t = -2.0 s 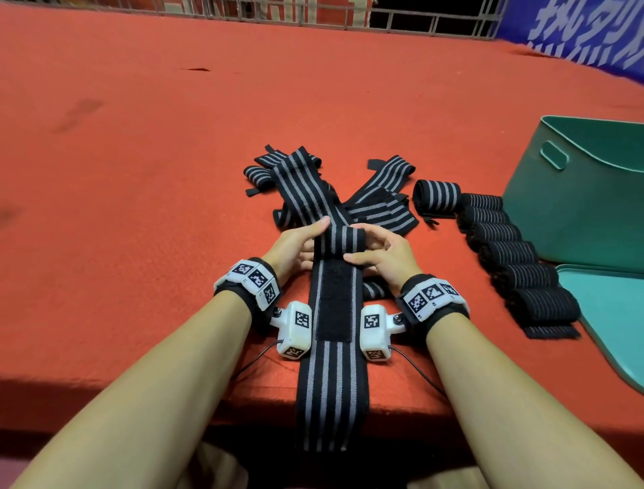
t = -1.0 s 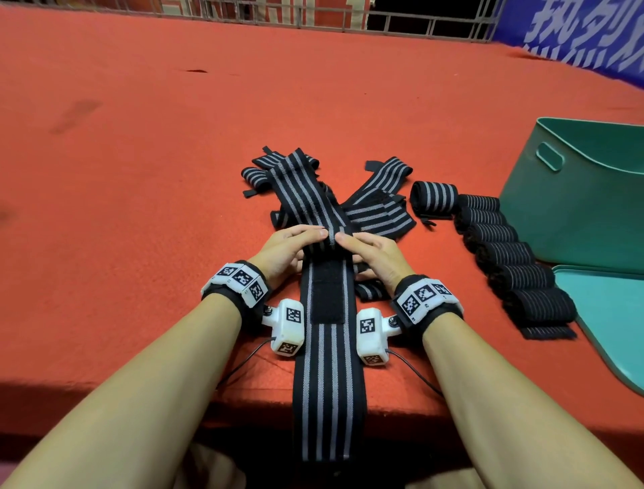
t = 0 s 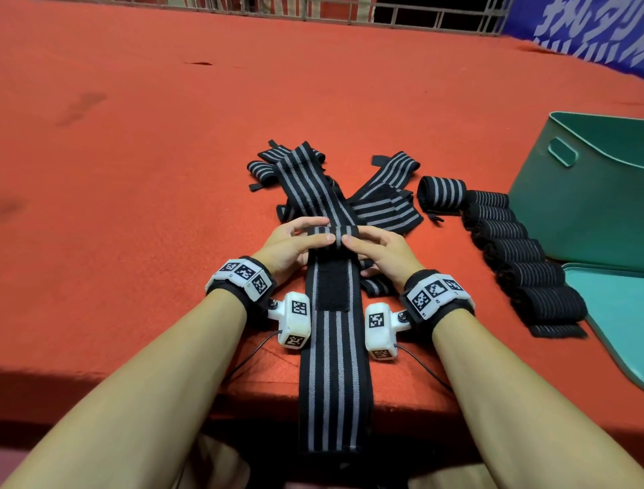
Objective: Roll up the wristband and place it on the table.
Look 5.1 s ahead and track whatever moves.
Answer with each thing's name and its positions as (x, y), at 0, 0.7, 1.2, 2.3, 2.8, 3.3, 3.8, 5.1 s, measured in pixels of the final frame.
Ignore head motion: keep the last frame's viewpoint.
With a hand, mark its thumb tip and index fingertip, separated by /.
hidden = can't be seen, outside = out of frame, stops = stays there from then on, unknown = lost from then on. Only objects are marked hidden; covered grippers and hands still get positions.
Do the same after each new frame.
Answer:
black wristband with grey stripes: (334, 297) (338, 291) (340, 290) (336, 279) (340, 278) (337, 278) (337, 275) (339, 264)
left hand: (334, 239)/(331, 223) (331, 243)/(330, 222) (338, 232)/(340, 232) (331, 227)/(334, 229) (335, 221)/(342, 231) (328, 225)/(334, 229) (341, 240)/(338, 230) (331, 235)/(336, 225)
right hand: (346, 236)/(344, 231) (353, 252)/(358, 222) (353, 258)/(358, 226) (351, 223)/(346, 228) (354, 237)/(353, 223) (348, 236)/(346, 227) (352, 237)/(352, 225) (353, 221)/(347, 228)

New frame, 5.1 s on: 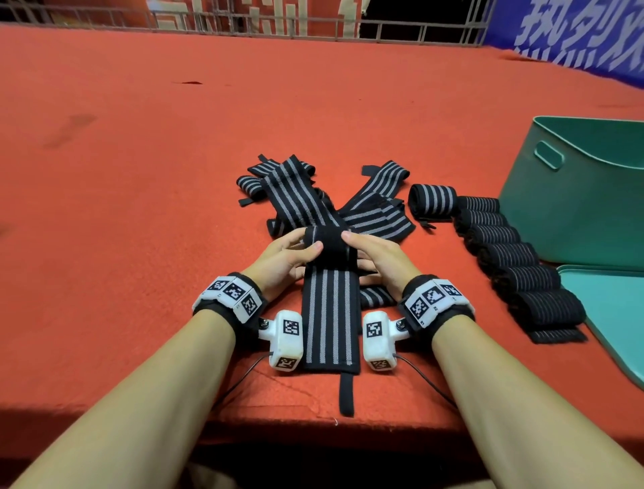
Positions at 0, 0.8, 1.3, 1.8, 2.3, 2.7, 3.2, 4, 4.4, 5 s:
black wristband with grey stripes: (331, 277) (332, 269) (335, 269) (353, 236) (367, 203) (355, 203) (364, 201) (359, 213) (353, 234) (356, 228)
left hand: (321, 247)/(327, 237) (323, 246)/(321, 241) (326, 250)/(320, 238) (342, 224)/(335, 204) (355, 204)/(344, 164) (346, 195)/(348, 172) (349, 188)/(342, 174) (349, 202)/(339, 185) (339, 180)/(355, 208) (350, 213)/(349, 184)
right hand: (344, 233)/(338, 240) (345, 244)/(346, 236) (348, 250)/(342, 237) (363, 225)/(360, 214) (376, 210)/(372, 183) (368, 206)/(369, 174) (369, 204)/(377, 170) (368, 215)/(374, 183) (363, 241)/(368, 202) (366, 226)/(363, 205)

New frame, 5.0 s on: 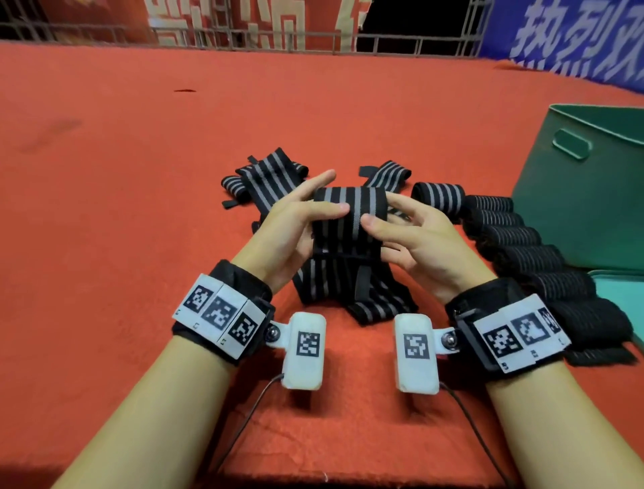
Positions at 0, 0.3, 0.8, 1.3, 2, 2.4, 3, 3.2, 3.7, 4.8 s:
black wristband with grey stripes: (349, 219) (353, 229) (400, 219) (465, 200) (465, 210) (466, 217) stops
black wristband with grey stripes: (272, 179) (272, 179) (272, 179) (272, 179) (272, 179) (272, 179) (287, 223) (289, 233) (299, 239) (332, 213)
left hand: (344, 209)/(343, 176) (349, 227)/(344, 210) (387, 220)/(394, 197) (444, 215)/(438, 199) (385, 175)/(388, 178) (284, 199)/(278, 191) (315, 177)/(303, 209) (317, 188)/(298, 196) (293, 178)/(284, 179) (266, 189)/(288, 128)
right hand: (363, 224)/(360, 199) (364, 244)/(373, 200) (406, 225)/(419, 198) (458, 214)/(469, 192) (414, 203)/(405, 194) (333, 226)/(347, 210) (303, 212)/(299, 190) (306, 212)/(293, 189) (311, 186)/(319, 225) (336, 158)/(369, 144)

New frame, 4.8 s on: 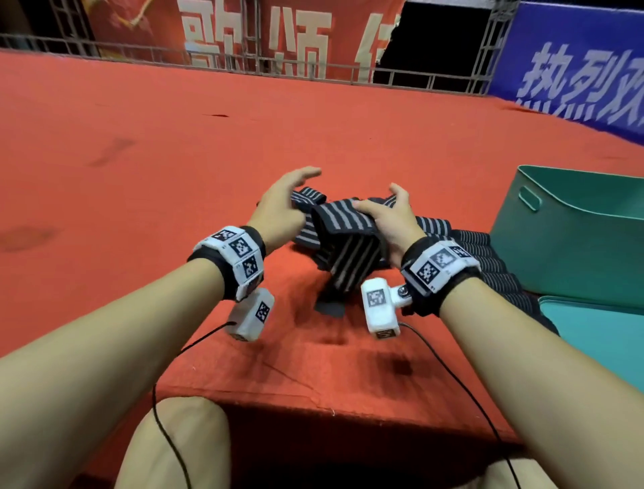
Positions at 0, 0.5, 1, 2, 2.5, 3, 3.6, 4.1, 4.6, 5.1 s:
black wristband with grey stripes: (347, 240) (344, 234) (337, 231) (348, 281) (358, 276) (359, 275) (319, 272) (341, 247) (358, 269) (366, 276)
left hand: (302, 218)/(320, 178) (319, 212)/(310, 226) (319, 193)/(319, 209) (261, 256)/(238, 238) (316, 264)/(296, 244) (329, 259)/(316, 218) (277, 267)/(302, 255) (297, 223)/(307, 208) (337, 260)/(341, 211) (326, 236)/(335, 224)
right hand: (352, 202)/(376, 190) (376, 235)/(341, 209) (372, 212)/(364, 217) (344, 292)/(363, 298) (379, 267)/(371, 269) (362, 260)/(366, 251) (330, 248)/(340, 247) (352, 224)/(342, 221) (353, 234)/(350, 233) (361, 232)/(355, 229)

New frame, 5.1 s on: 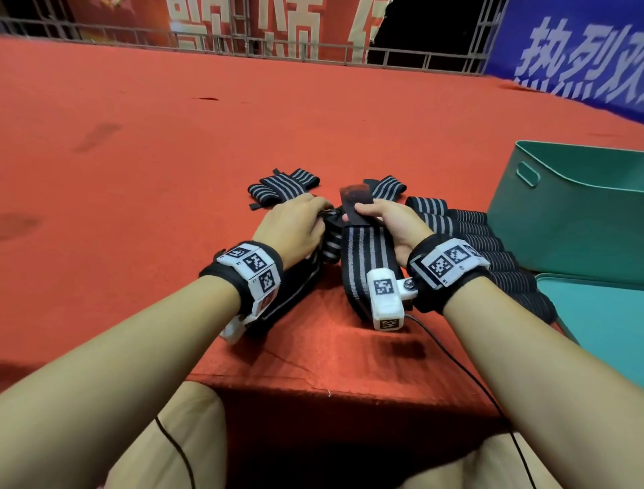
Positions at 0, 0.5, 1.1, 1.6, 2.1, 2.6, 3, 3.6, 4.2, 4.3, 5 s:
black wristband with grey stripes: (360, 254) (377, 265) (336, 211) (321, 202) (319, 220) (331, 213) (333, 221) (316, 290) (316, 284) (313, 283) (332, 323)
black wristband with grey stripes: (376, 222) (376, 222) (376, 222) (376, 222) (376, 222) (376, 222) (376, 222) (376, 222) (376, 222) (376, 222) (346, 202)
left hand: (319, 216)/(328, 204) (261, 189)/(270, 195) (318, 163)/(324, 161) (320, 130)/(317, 128) (306, 151)/(313, 166) (345, 224)/(354, 229) (321, 188)/(359, 238) (290, 228)/(294, 228) (293, 214)/(299, 206) (287, 220)/(289, 208) (317, 195)/(322, 211)
right hand: (354, 211)/(348, 209) (364, 221)/(371, 217) (336, 152)/(337, 152) (326, 157)/(325, 160) (314, 189)/(338, 171) (357, 156)/(349, 140) (349, 183)/(348, 159) (347, 312)/(349, 300) (323, 232)/(323, 226) (322, 235)/(320, 228) (353, 208)/(360, 204)

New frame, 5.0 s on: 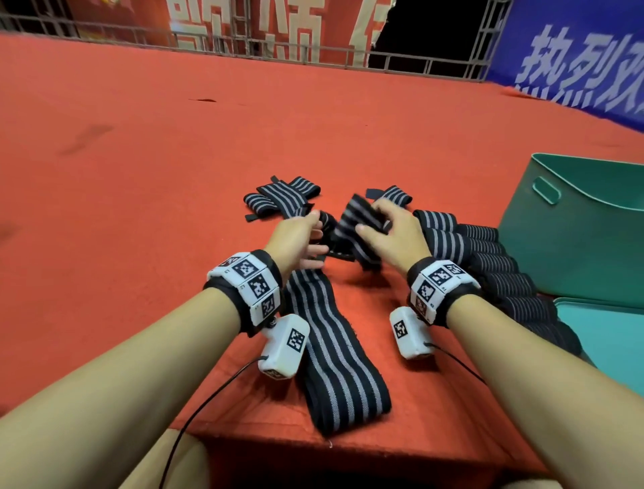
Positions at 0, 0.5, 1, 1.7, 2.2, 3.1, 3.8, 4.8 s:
black wristband with grey stripes: (358, 232) (349, 278) (360, 264) (344, 260) (383, 257) (334, 269) (310, 295) (339, 262)
left hand: (320, 210)/(325, 226) (341, 209)/(357, 251) (331, 217)/(324, 225) (315, 203)/(284, 199) (353, 220)/(353, 234) (311, 208)/(314, 208) (224, 170)/(252, 174) (299, 241)/(297, 233)
right hand: (359, 225)/(367, 220) (346, 244)/(347, 237) (357, 216)/(354, 208) (359, 214)/(377, 237) (391, 193)/(358, 209) (333, 242)/(327, 202) (419, 207)/(441, 187) (344, 224)/(338, 211)

